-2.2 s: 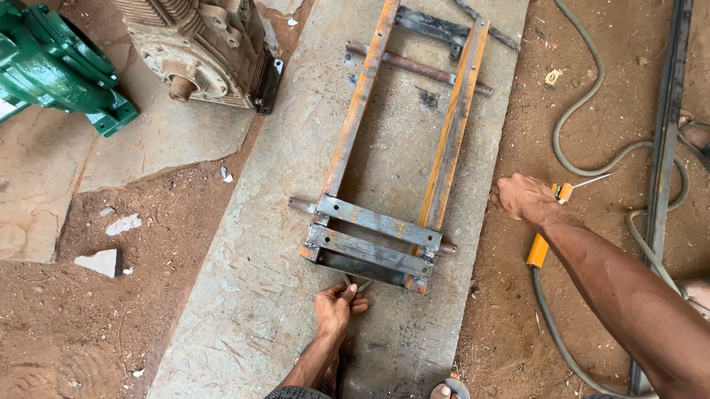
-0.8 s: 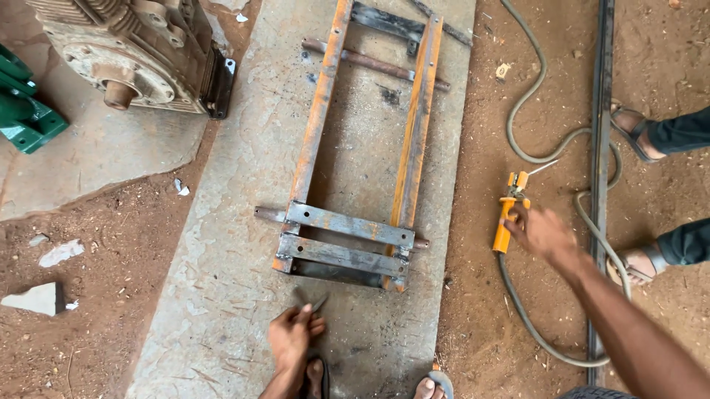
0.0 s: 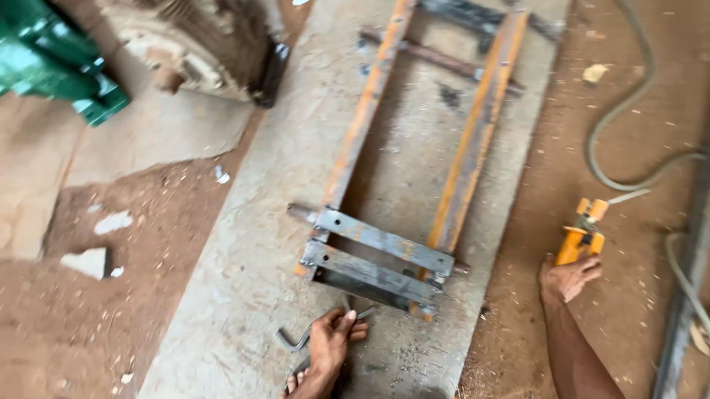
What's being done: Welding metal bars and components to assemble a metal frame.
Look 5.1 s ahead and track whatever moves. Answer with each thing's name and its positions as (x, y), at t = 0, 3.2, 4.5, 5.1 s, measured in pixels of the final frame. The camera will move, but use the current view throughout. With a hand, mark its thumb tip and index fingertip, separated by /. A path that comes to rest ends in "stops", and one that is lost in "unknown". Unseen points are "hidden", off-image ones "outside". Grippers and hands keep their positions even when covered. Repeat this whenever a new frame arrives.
orange welding electrode holder: (579, 235) outside outside outside
small V-shaped bent metal rod: (355, 313) (383, 322) stops
left hand: (352, 312)/(352, 310) (379, 325)/(380, 325) stops
right hand: (550, 254)/(602, 254) outside outside outside

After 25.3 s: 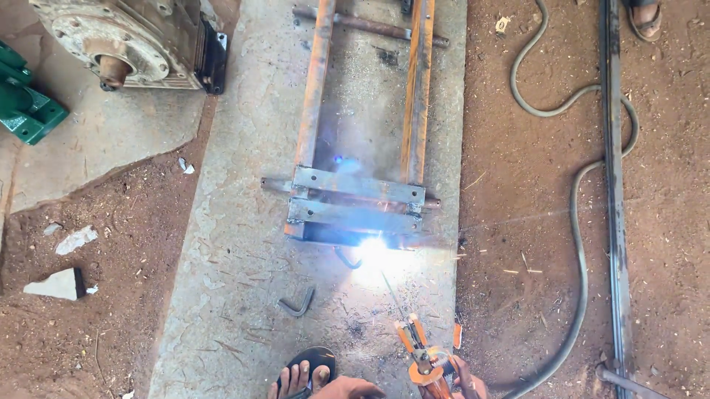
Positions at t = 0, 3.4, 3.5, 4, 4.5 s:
small V-shaped bent metal rod: (297, 309) outside outside outside outside

